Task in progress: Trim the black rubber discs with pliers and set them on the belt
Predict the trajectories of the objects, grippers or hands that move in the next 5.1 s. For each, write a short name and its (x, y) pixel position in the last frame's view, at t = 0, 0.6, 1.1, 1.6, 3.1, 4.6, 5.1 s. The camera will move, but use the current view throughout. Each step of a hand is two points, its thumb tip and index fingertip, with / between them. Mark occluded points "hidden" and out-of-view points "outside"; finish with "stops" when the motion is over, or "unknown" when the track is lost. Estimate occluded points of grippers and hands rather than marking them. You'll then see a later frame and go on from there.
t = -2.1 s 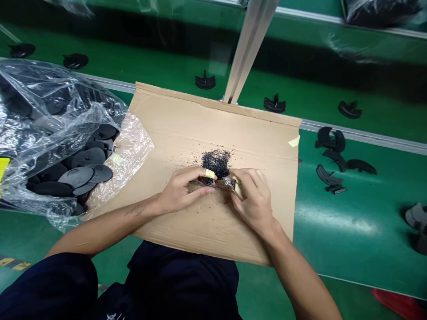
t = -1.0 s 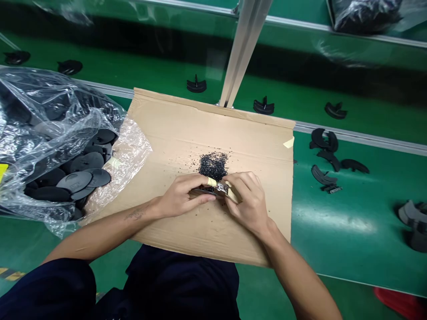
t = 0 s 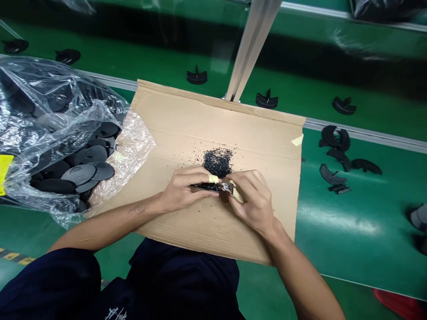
small pliers with cream handles: (231, 188) (229, 191) (229, 194) (234, 191) (234, 194) (231, 189) (242, 175)
black oval rubber disc: (207, 188) (207, 192) (209, 195) (206, 189) (211, 175) (216, 190) (210, 183)
black curved part with stem: (209, 186) (210, 191) (211, 193) (210, 187) (209, 171) (214, 187) (210, 181)
left hand: (221, 193)/(221, 184) (219, 197)/(220, 189) (219, 203)/(219, 192) (220, 197)/(220, 187) (211, 174)/(213, 166) (215, 187)/(222, 182) (212, 182)/(219, 178)
right hand: (229, 185)/(223, 178) (227, 187)/(219, 177) (227, 189)/(219, 182) (231, 186)/(222, 184) (236, 184)/(226, 184) (237, 181)/(227, 182) (246, 176)/(238, 168)

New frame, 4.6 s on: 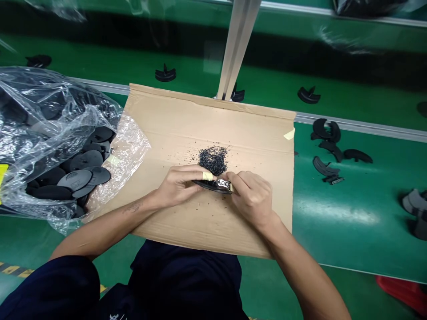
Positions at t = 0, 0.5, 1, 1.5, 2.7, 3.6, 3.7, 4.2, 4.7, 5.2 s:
small pliers with cream handles: (226, 185) (237, 171) (234, 184) (234, 190) (232, 189) (233, 187) (233, 188) (234, 190) (224, 206) (247, 192)
black oval rubber disc: (211, 187) (205, 180) (207, 178) (209, 182) (207, 184) (212, 195) (212, 195) (209, 195) (205, 202) (225, 202)
black curved part with stem: (209, 184) (205, 178) (206, 176) (207, 178) (206, 180) (202, 205) (203, 205) (196, 202) (195, 204) (188, 190)
left hand: (210, 184)/(217, 178) (207, 179)/(214, 175) (214, 181)/(214, 175) (212, 185)/(218, 172) (213, 187)/(214, 175) (214, 186)/(212, 185) (214, 188)/(213, 183) (212, 183)/(213, 187) (212, 195)/(208, 198) (199, 173)/(202, 180)
right hand: (232, 177)/(222, 179) (241, 172)/(232, 164) (219, 181)/(219, 176) (218, 186)/(217, 186) (219, 185)/(214, 184) (216, 184)/(213, 178) (216, 184)/(214, 178) (216, 188)/(216, 184) (217, 197)/(208, 198) (227, 197)/(232, 197)

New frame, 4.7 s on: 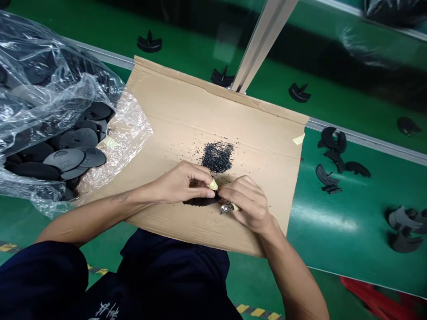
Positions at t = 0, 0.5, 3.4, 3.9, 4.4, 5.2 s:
small pliers with cream handles: (229, 207) (259, 198) (343, 241) (351, 241) (321, 209) (272, 158)
black oval rubber disc: (208, 199) (231, 203) (267, 173) (267, 173) (267, 173) (266, 161)
black curved part with stem: (198, 201) (195, 188) hidden hidden (178, 124) (187, 178)
left hand: (218, 194)/(213, 196) (212, 172)/(210, 177) unknown
right hand: (223, 197)/(213, 197) (237, 199)/(241, 199) (342, 237)/(340, 233) (356, 241)/(346, 235) unknown

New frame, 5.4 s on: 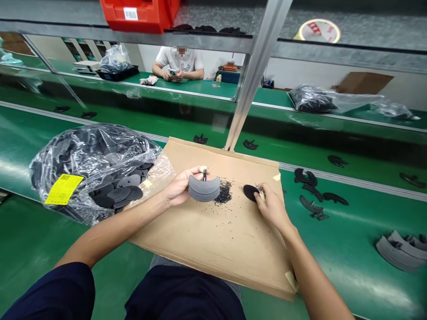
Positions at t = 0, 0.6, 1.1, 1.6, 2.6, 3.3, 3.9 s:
small pliers with cream handles: (261, 193) (225, 209) (239, 207) (236, 211) (235, 211) (235, 216) (231, 216)
black oval rubber disc: (252, 192) (211, 205) (224, 200) (219, 204) (219, 208) (216, 208) (215, 209)
black curved part with stem: (204, 188) (208, 201) (220, 197) (218, 201) (217, 205) stops
left hand: (208, 173)/(207, 171) (210, 190)/(213, 190) (216, 195)/(224, 191) (222, 206)/(222, 200) (222, 211)/(225, 204) (223, 213)/(222, 208) (224, 214)/(223, 207)
right hand: (254, 188)/(257, 191) (212, 205)/(214, 199) (225, 200)/(225, 197) (225, 206)/(223, 203) (222, 207)/(223, 208) (222, 210)/(221, 209) (221, 212)/(221, 213)

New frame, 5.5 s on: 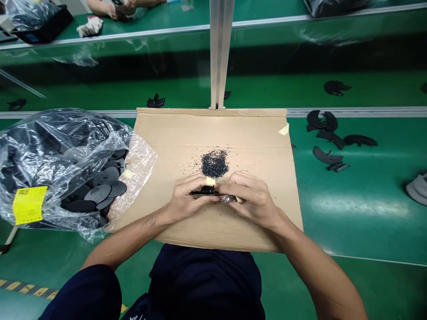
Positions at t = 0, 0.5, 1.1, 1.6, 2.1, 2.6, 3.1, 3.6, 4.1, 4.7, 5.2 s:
small pliers with cream handles: (230, 199) (230, 201) (229, 200) (232, 185) (229, 192) (229, 196) (245, 178) (225, 184) (226, 188) (235, 177) (230, 195)
black oval rubber disc: (206, 194) (206, 193) (206, 193) (203, 183) (202, 184) (202, 186) (198, 181) (198, 184) (201, 189) (198, 176) (210, 182)
black curved part with stem: (207, 190) (208, 190) (208, 189) (203, 186) (204, 180) (203, 183) (196, 179) (200, 183) (202, 188) (198, 174) (209, 179)
left hand: (223, 198)/(219, 188) (221, 197)/(220, 186) (221, 197)/(219, 187) (207, 170)/(209, 170) (212, 183)/(216, 172) (212, 188)/(219, 181) (210, 182)/(204, 172) (214, 190)/(214, 180) (214, 193)/(215, 185) (210, 178)/(209, 168) (203, 178)/(214, 173)
right hand: (219, 192)/(216, 195) (221, 193)/(216, 196) (220, 194)/(215, 196) (212, 183)/(219, 183) (217, 187)/(209, 183) (216, 190)/(210, 187) (223, 184)/(229, 164) (227, 182)/(219, 174) (228, 179)/(220, 180) (225, 177)/(223, 173) (222, 186)/(217, 187)

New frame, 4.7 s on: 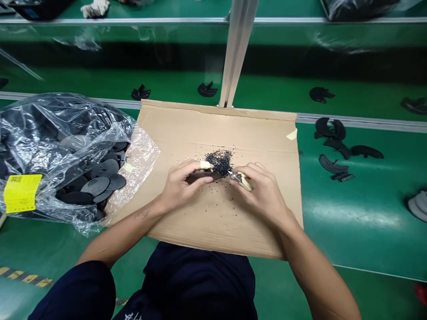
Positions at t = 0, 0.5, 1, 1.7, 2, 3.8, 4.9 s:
small pliers with cream handles: (240, 180) (235, 199) (233, 184) (234, 185) (233, 187) (257, 169) (255, 181)
black oval rubber disc: (204, 177) (215, 184) (218, 187) (220, 189) (221, 190) (155, 84) (155, 84)
black curved part with stem: (204, 175) (215, 181) (217, 185) (219, 186) (220, 188) (156, 87) (156, 87)
black curved part with stem: (140, 92) (140, 92) (140, 92) (140, 92) (140, 92) hidden (218, 192)
left hand: (215, 179)/(214, 169) (207, 178)/(218, 174) (211, 184)/(220, 179) (212, 185)/(222, 180) (213, 188)/(222, 181) unknown
right hand: (229, 179)/(228, 175) (226, 189)/(222, 189) (238, 179)/(226, 175) (238, 180)/(227, 174) (236, 180)/(227, 177) (253, 166)/(242, 154) (228, 181)/(234, 182)

